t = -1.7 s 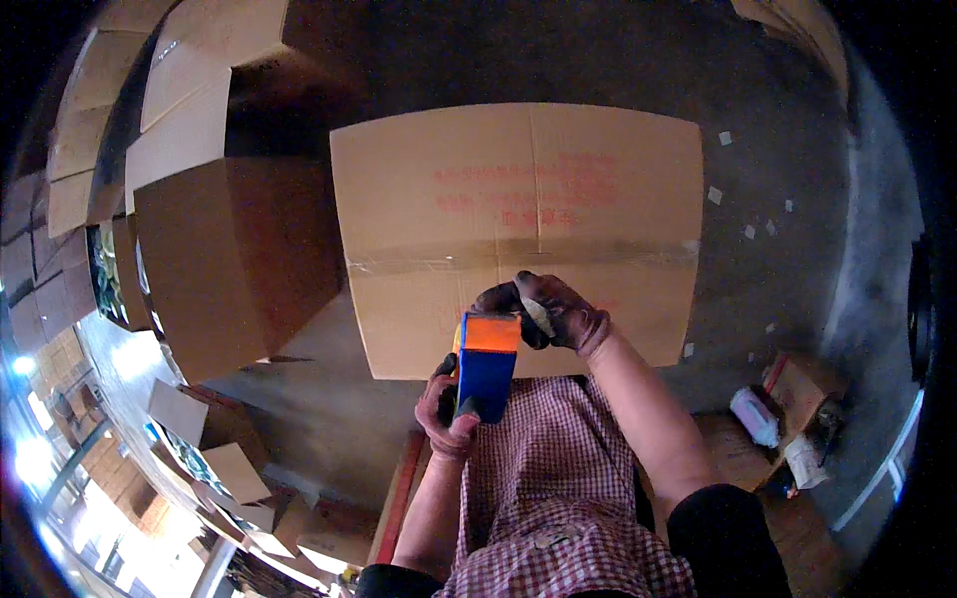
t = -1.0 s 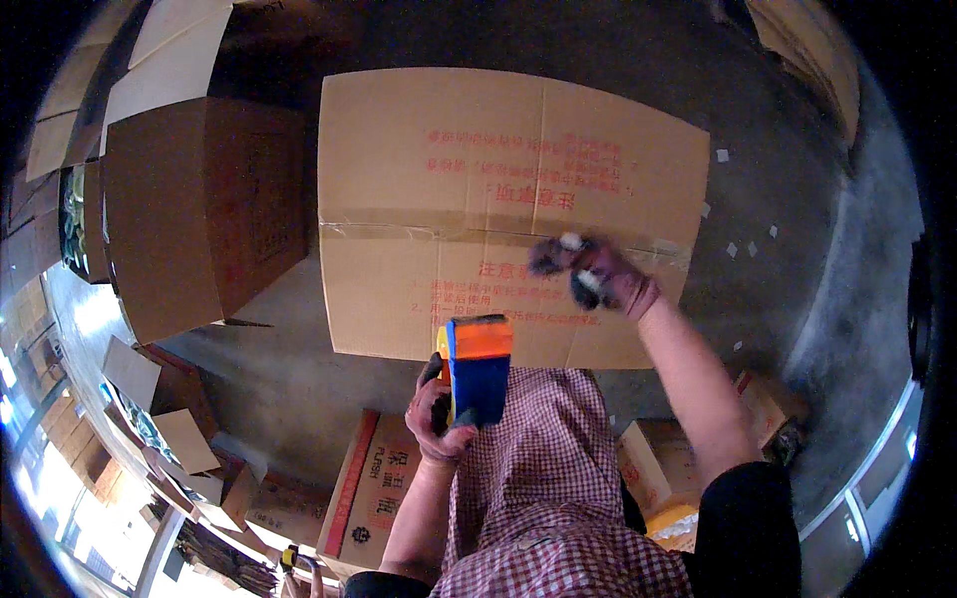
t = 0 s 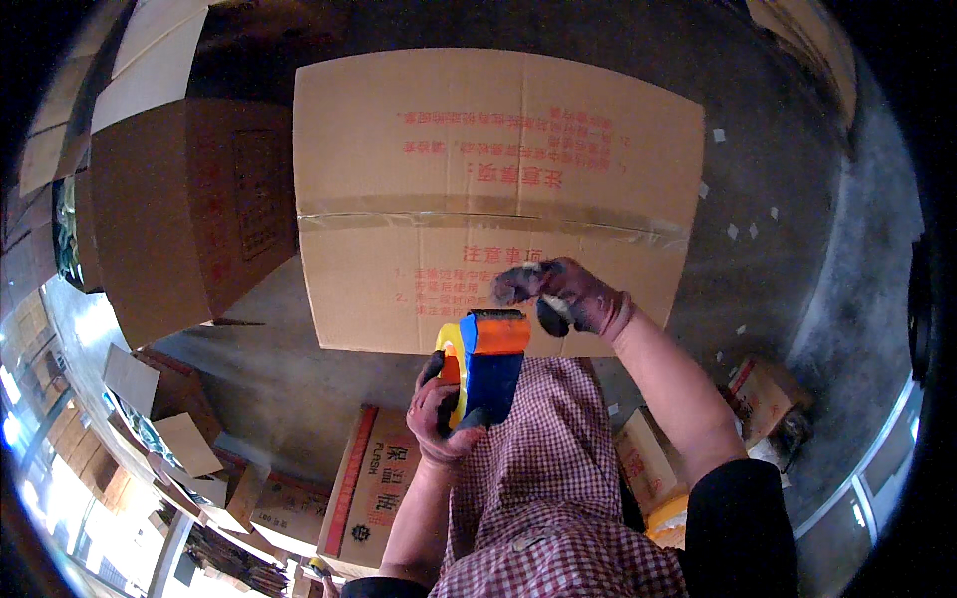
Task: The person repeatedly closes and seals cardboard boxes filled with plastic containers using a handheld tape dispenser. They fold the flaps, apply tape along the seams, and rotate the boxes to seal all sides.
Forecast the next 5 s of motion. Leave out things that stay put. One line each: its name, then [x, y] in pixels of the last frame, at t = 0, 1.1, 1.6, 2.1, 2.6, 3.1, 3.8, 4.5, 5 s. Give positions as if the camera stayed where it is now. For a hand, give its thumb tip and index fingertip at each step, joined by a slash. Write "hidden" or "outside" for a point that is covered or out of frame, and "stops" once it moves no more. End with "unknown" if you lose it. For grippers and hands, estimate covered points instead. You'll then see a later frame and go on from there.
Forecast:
blue and orange tape dispenser: [486, 365] [503, 286] [507, 348] [504, 358] [503, 364] [447, 408] [292, 373] [278, 311] [265, 179]
small white cutter: [555, 305] [593, 79] [531, 146] [533, 186] [533, 223] [533, 258] [499, 327] hidden hidden
left hand: [486, 425]/[459, 389] [503, 307]/[497, 315] [502, 371]/[493, 365] [503, 392]/[488, 381] [506, 384]/[493, 383] [441, 422]/[440, 429] [280, 389]/[290, 378] [290, 197]/[309, 193] [313, 170]/[303, 138]
right hand: [527, 282]/[511, 287] [557, 89]/[558, 79] [514, 105]/[503, 135] [517, 299]/[526, 294] [516, 309]/[518, 306] [500, 262]/[503, 264] [484, 316]/[477, 311] [715, 262]/[717, 261] [728, 223]/[728, 224]

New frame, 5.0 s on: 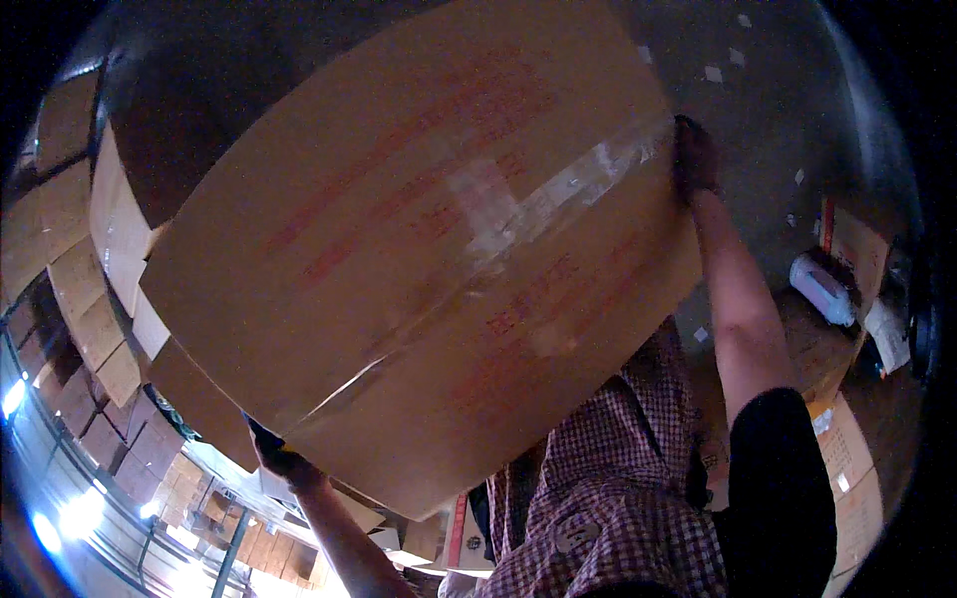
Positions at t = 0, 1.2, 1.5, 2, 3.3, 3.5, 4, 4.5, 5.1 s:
blue and orange tape dispenser: [263, 438] [640, 437] [466, 498] [456, 437] [564, 251] [562, 253] [563, 253] [556, 258] [558, 301]
closed cardboard box with red print: [441, 254] [675, 103] [656, 79] stops
small white cutter: hidden hidden hidden hidden hidden hidden [462, 68] [512, 181] [533, 199]
left hand: [276, 423]/[265, 395] [574, 594]/[600, 440] [460, 590]/[466, 490] [484, 523]/[470, 449] [542, 258]/[560, 249] [543, 256]/[549, 239] [542, 258]/[561, 247] [538, 260]/[543, 244] [547, 308]/[553, 293]
right hand: [679, 126]/[683, 122] [885, 149]/[874, 129] [442, 408]/[477, 380] [396, 361]/[428, 352] [490, 86]/[475, 65] [464, 68]/[438, 42] [429, 66]/[440, 80] [488, 192]/[514, 186] [545, 223]/[551, 214]

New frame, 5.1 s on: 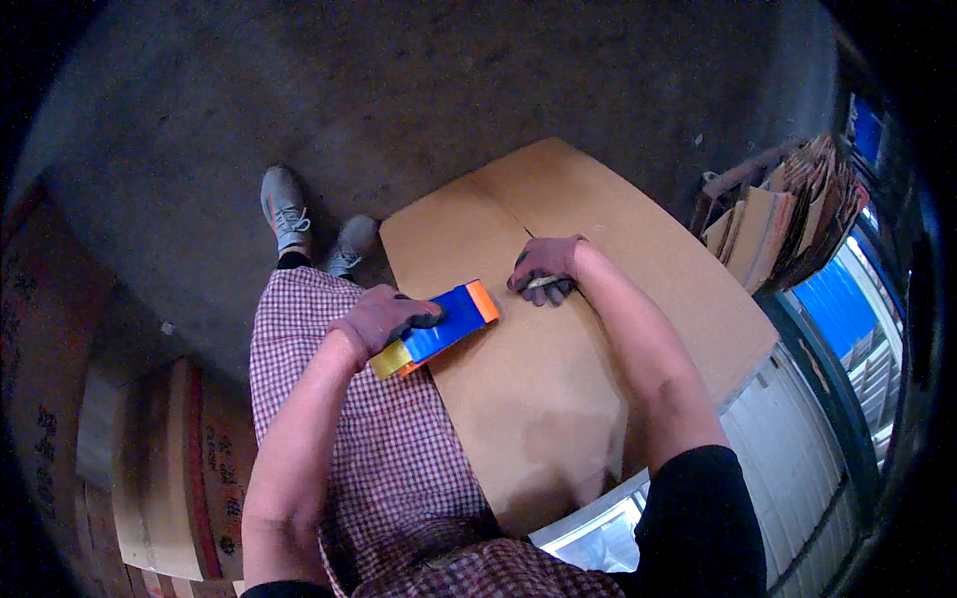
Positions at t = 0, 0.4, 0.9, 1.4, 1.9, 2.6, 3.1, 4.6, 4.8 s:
blue and orange tape dispenser: [441, 326] [440, 328] [199, 377] [84, 404] hidden hidden hidden hidden hidden
small white cutter: [543, 280] [518, 288] [491, 296] [503, 295] outside hidden hidden hidden hidden
left hand: [428, 317]/[435, 311] [417, 318]/[433, 310] [163, 370]/[186, 364] [42, 400]/[62, 379] unknown
right hand: [512, 286]/[525, 293] [497, 305]/[507, 308] [494, 266]/[486, 276] [511, 241]/[493, 260] unknown

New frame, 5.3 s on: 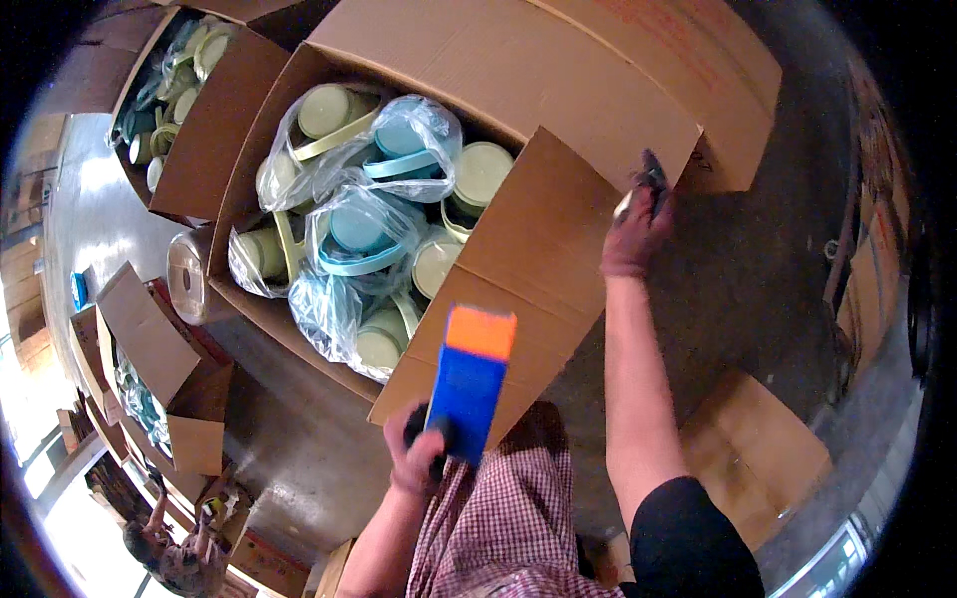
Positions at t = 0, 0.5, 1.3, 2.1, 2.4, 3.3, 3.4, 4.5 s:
blue and orange tape dispenser: [470, 383] [485, 349] [222, 288] [212, 253] [290, 221] [300, 218] [300, 221] [285, 231]
cardboard box of blue and green flasks: [434, 232] [444, 236] [440, 232] [445, 237] [431, 238] [446, 247] [446, 246] [429, 240]
small white cutter: [624, 203] hidden hidden hidden hidden [499, 405] hidden hidden
left hand: [436, 438]/[442, 410] [460, 376]/[458, 370] [208, 275]/[218, 286] [174, 261]/[197, 261] [258, 235]/[274, 241] [261, 230]/[282, 232] [262, 233]/[283, 235] [240, 246]/[262, 234]
right hand: [621, 179]/[630, 164] [571, 218]/[586, 207] [600, 233]/[627, 227] [613, 258]/[633, 247] [571, 229]/[596, 223] [518, 382]/[551, 369] [573, 335]/[608, 329] [577, 404]/[591, 379]

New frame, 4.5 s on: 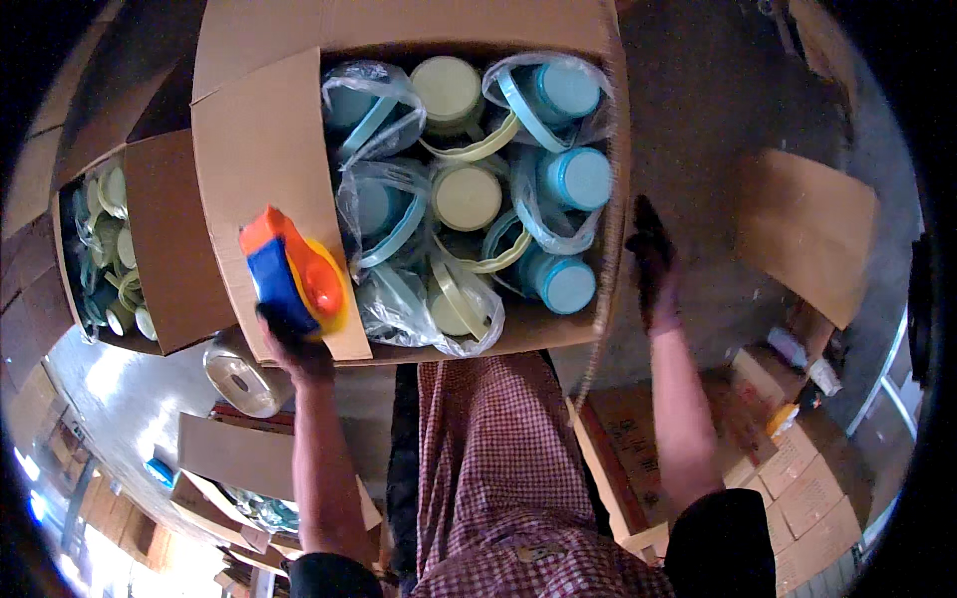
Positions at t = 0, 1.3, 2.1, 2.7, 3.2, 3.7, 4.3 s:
blue and orange tape dispenser: [292, 278] [385, 336] [606, 268] [578, 253] [576, 249] [494, 236] [402, 486]
cardboard box of blue and green flasks: [419, 194] [419, 209] [450, 190] [431, 207] [429, 237] [396, 219] [353, 241]
small white cutter: hidden hidden hidden [583, 350] [547, 366] [489, 389] hidden
left hand: [262, 324]/[273, 298] [357, 376]/[371, 359] [605, 272]/[581, 249] [565, 269]/[541, 241] [572, 259]/[544, 225] [406, 256]/[416, 230] [388, 531]/[372, 491]
right hand: [662, 239]/[656, 212] [476, 400]/[468, 379] [397, 256]/[399, 243] [601, 333]/[593, 329] [539, 405]/[527, 406] [481, 372]/[477, 369] [415, 358]/[411, 348]

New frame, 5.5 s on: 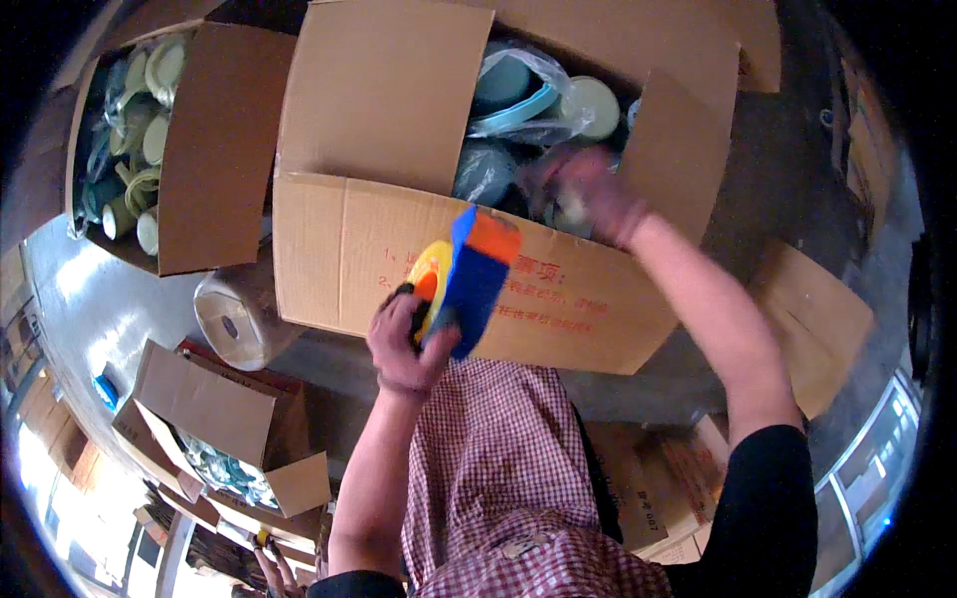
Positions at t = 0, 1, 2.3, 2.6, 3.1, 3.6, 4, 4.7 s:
blue and orange tape dispenser: [467, 281] [499, 287] [476, 287] [476, 293] [466, 296] [582, 212] [559, 216] [564, 233]
cardboard box of blue and green flasks: [501, 187] [517, 181] [537, 127] [540, 136] [529, 194] [547, 178] [583, 175] [614, 200]
small white cutter: hidden [552, 331] [664, 157] [730, 132] hidden hidden hidden hidden
left hand: [452, 326]/[422, 298] [477, 314]/[459, 315] [453, 317]/[442, 323] [448, 326]/[441, 317] [441, 325]/[436, 324] [564, 220]/[532, 210] [545, 229]/[518, 209] [559, 242]/[520, 212]
right hand: [548, 184]/[543, 186] [549, 305]/[543, 309] [680, 122]/[669, 124] [747, 114]/[738, 108] [652, 232]/[659, 222] [651, 228]/[665, 208] [669, 218]/[660, 203] [620, 220]/[602, 224]

